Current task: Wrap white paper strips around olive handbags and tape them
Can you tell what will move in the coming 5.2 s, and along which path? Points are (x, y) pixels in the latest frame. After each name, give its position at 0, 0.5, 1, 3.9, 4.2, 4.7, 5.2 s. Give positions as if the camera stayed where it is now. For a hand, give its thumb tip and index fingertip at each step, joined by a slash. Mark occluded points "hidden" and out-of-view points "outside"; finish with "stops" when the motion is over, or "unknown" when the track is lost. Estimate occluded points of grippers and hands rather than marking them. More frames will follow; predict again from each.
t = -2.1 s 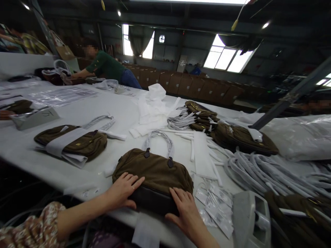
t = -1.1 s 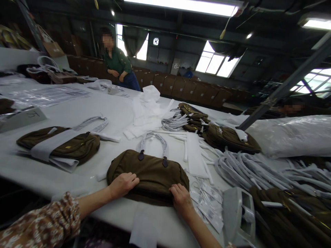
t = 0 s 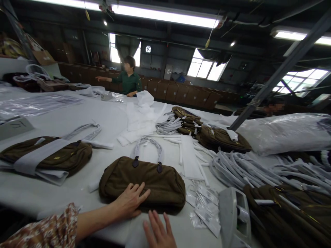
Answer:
olive handbag: (143, 185) (146, 182) (141, 186) (147, 175) (147, 175) (147, 175) (141, 187)
folded white padding sheet: (190, 158) (190, 158) (190, 158) (188, 147) (187, 146) (187, 148) (153, 157)
left hand: (141, 211)/(151, 190) (148, 196)/(156, 190) (143, 205)/(154, 198) unknown
right hand: (147, 234)/(145, 221) (141, 247)/(136, 241) outside/(142, 240) (189, 154)/(191, 151) (186, 154)/(185, 154) (186, 155)/(184, 154) (172, 169)/(166, 160)

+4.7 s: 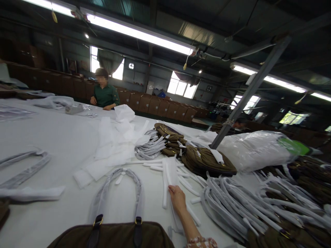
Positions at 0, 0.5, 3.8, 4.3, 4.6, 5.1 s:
olive handbag: (114, 238) outside outside (114, 244) outside outside
folded white padding sheet: (171, 179) (121, 217) outside outside outside outside
right hand: (171, 188)/(169, 187) (153, 234)/(143, 216) outside unknown

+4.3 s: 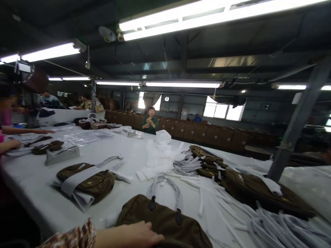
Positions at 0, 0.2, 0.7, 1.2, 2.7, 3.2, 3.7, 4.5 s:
olive handbag: (161, 226) (160, 229) (157, 236) (159, 237) hidden hidden (152, 228) (158, 236)
long white paper strip: outside outside outside outside hidden (166, 193) (169, 186) outside
folded white padding sheet: outside outside outside hidden hidden hidden hidden (117, 245)

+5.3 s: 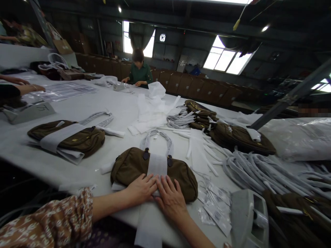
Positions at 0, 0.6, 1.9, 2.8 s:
long white paper strip: (157, 176) (155, 177) (155, 183) (157, 178)
left hand: (154, 200)/(160, 183) (148, 203)/(158, 183) (152, 191)/(158, 183) (151, 185)/(150, 186)
right hand: (158, 196)/(159, 180) (156, 193)/(156, 179) (162, 213)/(155, 210) (165, 190)/(162, 189)

